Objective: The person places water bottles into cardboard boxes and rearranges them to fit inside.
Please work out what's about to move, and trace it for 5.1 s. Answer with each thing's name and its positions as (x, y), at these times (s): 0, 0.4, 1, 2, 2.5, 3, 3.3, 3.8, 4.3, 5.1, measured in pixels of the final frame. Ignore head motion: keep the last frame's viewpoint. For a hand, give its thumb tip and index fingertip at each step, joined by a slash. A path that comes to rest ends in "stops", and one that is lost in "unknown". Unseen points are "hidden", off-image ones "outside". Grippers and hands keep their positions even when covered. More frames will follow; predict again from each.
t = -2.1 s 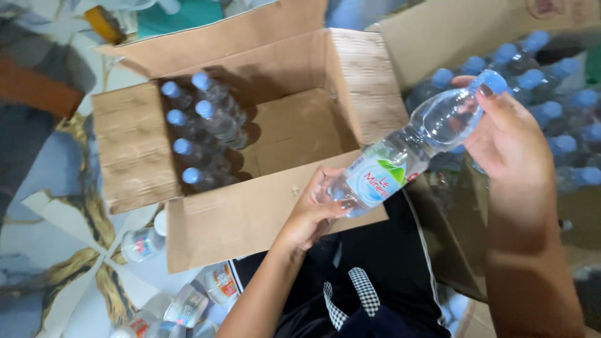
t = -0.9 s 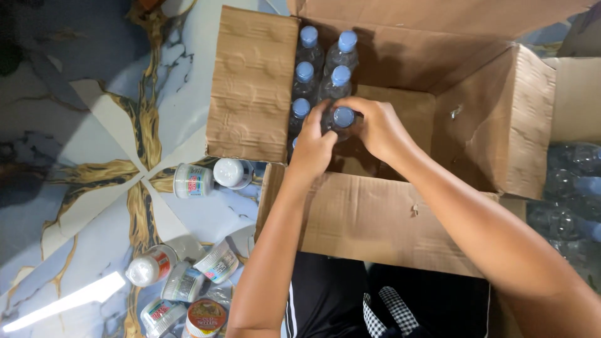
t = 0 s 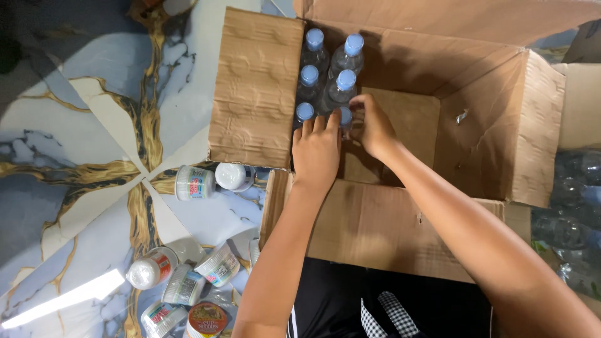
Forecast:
clear water bottle with blue cap: hidden (592, 276) (592, 276) (525, 265) (549, 269) (551, 273) (576, 300) outside outside (425, 158)
left hand: (334, 130)/(333, 112) (349, 139)/(347, 109) (554, 256)/(586, 237) (532, 270)/(534, 249) (539, 265)/(535, 248) (539, 262)/(536, 246) (544, 260)/(537, 235) outside (577, 255)/(567, 239) (355, 166)/(353, 141)
right hand: (348, 121)/(349, 105) (415, 153)/(417, 129) outside (488, 295)/(486, 299) (552, 306)/(541, 305) (562, 310)/(547, 292) outside outside outside (453, 140)/(467, 119)

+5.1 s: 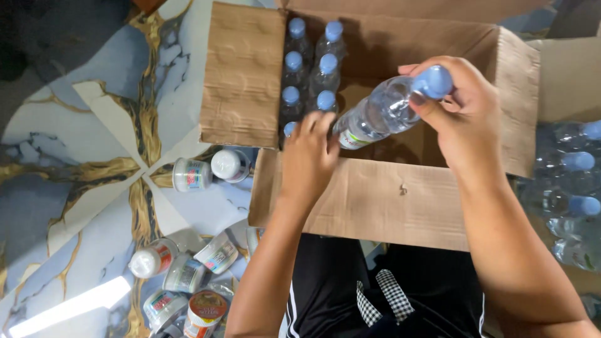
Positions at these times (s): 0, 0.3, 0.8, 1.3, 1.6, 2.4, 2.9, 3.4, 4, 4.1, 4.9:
clear water bottle with blue cap: (385, 110) (330, 113) (327, 128) (330, 135) (331, 133) (318, 141) stops
clear water bottle with blue cap: (556, 203) (556, 203) (556, 203) (556, 203) (556, 203) (556, 203) (556, 203) (538, 204) (580, 243) (595, 254) outside
left hand: (336, 137)/(333, 114) (306, 134)/(308, 124) (310, 130)/(312, 118) (309, 131)/(311, 120) (312, 131)/(312, 122) (380, 139)/(390, 119) (532, 207)/(556, 191) (521, 204)/(540, 182) (520, 208)/(539, 192) (523, 213)/(538, 193) (475, 181)/(479, 164)
right hand: (411, 96)/(421, 76) (341, 111)/(347, 90) (334, 136)/(330, 114) (333, 141)/(339, 122) (330, 136)/(331, 117) (461, 161)/(457, 144) outside (517, 215)/(552, 195) outside outside outside

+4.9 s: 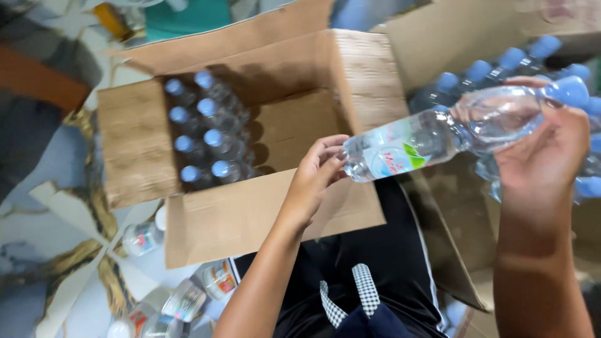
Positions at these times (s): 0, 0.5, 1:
clear water bottle with blue cap: (460, 130) (286, 99) (253, 92)
left hand: (341, 156)/(347, 139) (265, 125)/(266, 110) (232, 93)/(217, 74)
right hand: (554, 109)/(514, 91) (285, 92)/(274, 70) (257, 95)/(243, 82)

